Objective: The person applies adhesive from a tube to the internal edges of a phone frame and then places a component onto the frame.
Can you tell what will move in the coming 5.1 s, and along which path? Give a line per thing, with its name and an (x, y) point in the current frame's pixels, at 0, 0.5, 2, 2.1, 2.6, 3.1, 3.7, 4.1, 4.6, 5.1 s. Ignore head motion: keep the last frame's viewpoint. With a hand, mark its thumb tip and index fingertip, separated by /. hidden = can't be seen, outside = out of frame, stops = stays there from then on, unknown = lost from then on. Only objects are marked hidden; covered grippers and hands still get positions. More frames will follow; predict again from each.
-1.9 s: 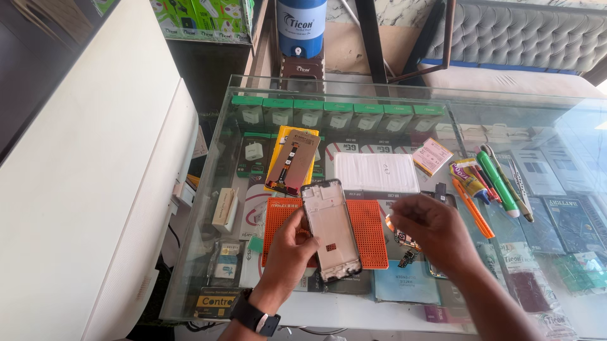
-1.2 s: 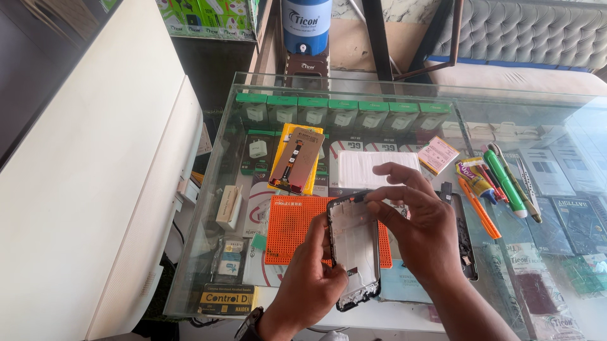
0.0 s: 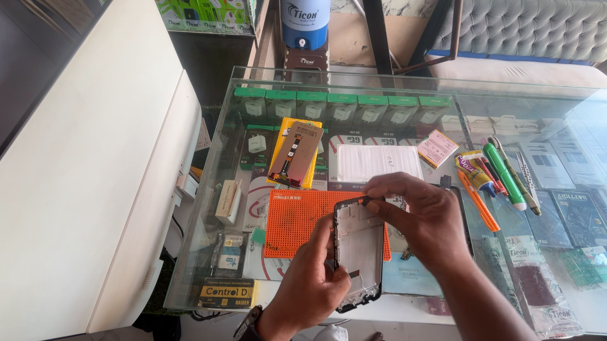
phone frame: (358, 253) (356, 256) (351, 239) (345, 229) (326, 219) stops
left hand: (344, 270)/(344, 217) (336, 271)/(345, 212) (324, 193)/(326, 197) (315, 189)/(319, 195) (291, 204)/(290, 202) (282, 226)/(287, 214) (294, 239)/(286, 224) (285, 225)/(280, 205) (294, 233)/(286, 213) (294, 238)/(286, 214)
right hand: (372, 208)/(370, 196) (374, 208)/(372, 191) (342, 209)/(338, 197) (340, 210)/(335, 190) (337, 243)/(332, 199) (342, 242)/(326, 201) (336, 239)/(324, 202) (332, 238)/(325, 201) (332, 237)/(326, 199) (339, 238)/(337, 190)

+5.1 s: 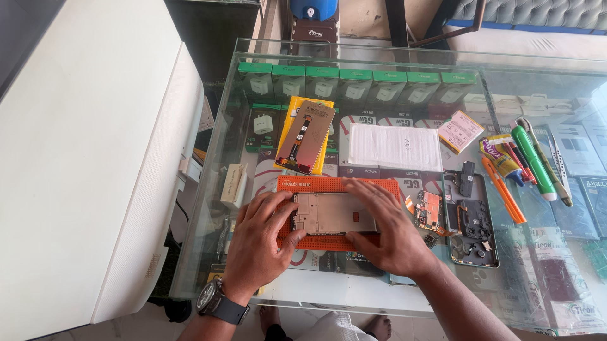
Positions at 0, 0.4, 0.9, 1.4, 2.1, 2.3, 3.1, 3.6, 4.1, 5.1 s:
yellow adhesive tube: (505, 160) (505, 160) (505, 160) (505, 160) (505, 160) (505, 160) (505, 160) (499, 153) (531, 156) (396, 234)
blue adhesive tube cap: (523, 184) (523, 184) (523, 184) (523, 184) (523, 184) (523, 184) hidden hidden hidden (380, 277)
left hand: (303, 234)/(295, 208) (300, 235)/(291, 192) (292, 234)/(286, 192) (293, 235)/(286, 190) (288, 225)/(282, 190) (288, 223)/(282, 190) (285, 225)/(282, 191) (287, 221)/(284, 190) (280, 220)/(279, 190) (371, 222)/(363, 195)
right hand: (351, 234)/(351, 183) (411, 219)/(441, 184) (494, 251)/(503, 228) (521, 228)/(516, 218) (544, 176)/(544, 163) (557, 171)/(557, 162) (504, 198)/(505, 183) (498, 167)/(502, 150) (525, 183)/(524, 169) (394, 196)/(392, 186)

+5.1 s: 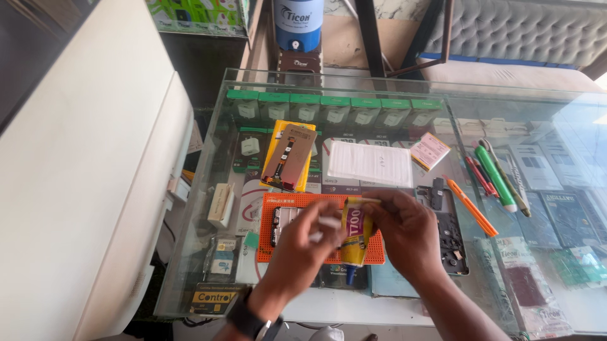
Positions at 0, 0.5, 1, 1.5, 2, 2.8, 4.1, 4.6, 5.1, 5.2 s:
yellow adhesive tube: (357, 232) (350, 221) (340, 220) (338, 219) (354, 208) (369, 203) (372, 202) (365, 200) stops
blue adhesive tube cap: (350, 278) (346, 264) (328, 253) (332, 248) (335, 233) (341, 208) (273, 206) stops
left hand: (346, 230)/(340, 207) (351, 186)/(356, 180) (336, 195)/(349, 192) (339, 189)/(347, 191) (357, 195)/(362, 182) (336, 204)/(339, 206) (271, 206)/(270, 208) (275, 210)/(271, 213) stops
right hand: (367, 207)/(365, 198) (360, 195)/(357, 188) (357, 200)/(354, 190) (354, 208)/(354, 200) (360, 211)/(352, 189) (378, 210)/(375, 196) (381, 205)/(384, 188) (372, 202)/(374, 188) stops

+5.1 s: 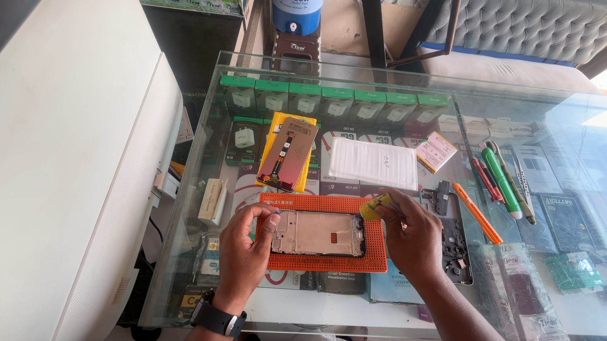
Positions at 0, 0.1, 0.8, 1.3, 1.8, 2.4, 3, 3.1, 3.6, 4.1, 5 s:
right hand: (381, 207)/(382, 192) (381, 208)/(382, 192) (383, 209)/(384, 193) (383, 208)/(384, 193) (382, 211)/(383, 196) (378, 217)/(379, 199) (377, 220)/(381, 201) (377, 220)/(381, 201) (374, 224)/(378, 205) (374, 218)/(377, 198) (377, 217)/(382, 198)

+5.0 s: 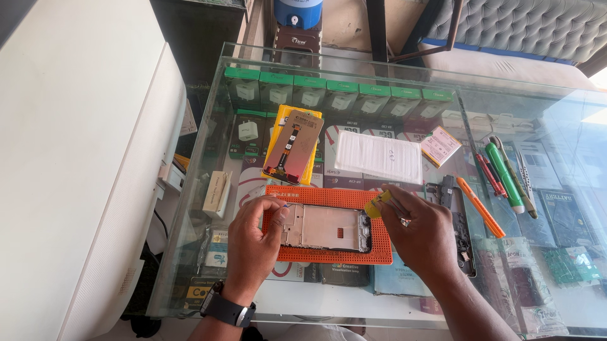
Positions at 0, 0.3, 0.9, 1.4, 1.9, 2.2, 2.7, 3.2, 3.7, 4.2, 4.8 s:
yellow adhesive tube: (378, 206) (386, 203) (436, 228) (408, 243) (402, 243) (401, 244) (391, 253) (401, 243) stops
blue adhesive tube cap: (286, 206) (286, 205) (299, 219) (344, 248) (347, 250) (346, 249) (350, 253) (343, 248) stops
left hand: (287, 210)/(281, 213) (287, 209)/(280, 213) (302, 224)/(298, 218) (345, 252)/(337, 249) (346, 256)/(338, 251) (346, 256)/(338, 251) (346, 257)/(339, 253) (341, 251)/(335, 248) stops
right hand: (383, 209)/(388, 190) (394, 202)/(397, 184) (460, 234)/(451, 214) (425, 247)/(419, 225) (420, 247)/(415, 227) (418, 247)/(414, 226) (401, 255)/(399, 233) (416, 249)/(417, 226) stops

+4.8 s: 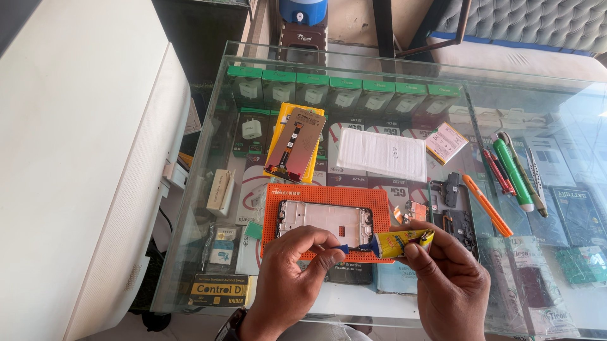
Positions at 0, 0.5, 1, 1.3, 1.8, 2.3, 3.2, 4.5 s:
yellow adhesive tube: (400, 243) (387, 253) (463, 236) (545, 255) (544, 253) stops
blue adhesive tube cap: (343, 249) (350, 255) (431, 235) (517, 264) hidden hidden (543, 279) (543, 279)
left hand: (343, 253)/(336, 250) (349, 256)/(340, 252) (349, 273)/(350, 245) (300, 236)/(298, 215) (305, 250)/(295, 198) (302, 251)/(293, 201) (304, 252)/(297, 205) (304, 252)/(297, 205)
right hand: (416, 248)/(415, 226) (399, 257)/(400, 233) (485, 245)/(480, 227) (557, 238)/(552, 230) (490, 233)/(487, 223) (466, 268)/(470, 260) (450, 261)/(448, 250) (396, 285)/(396, 276)

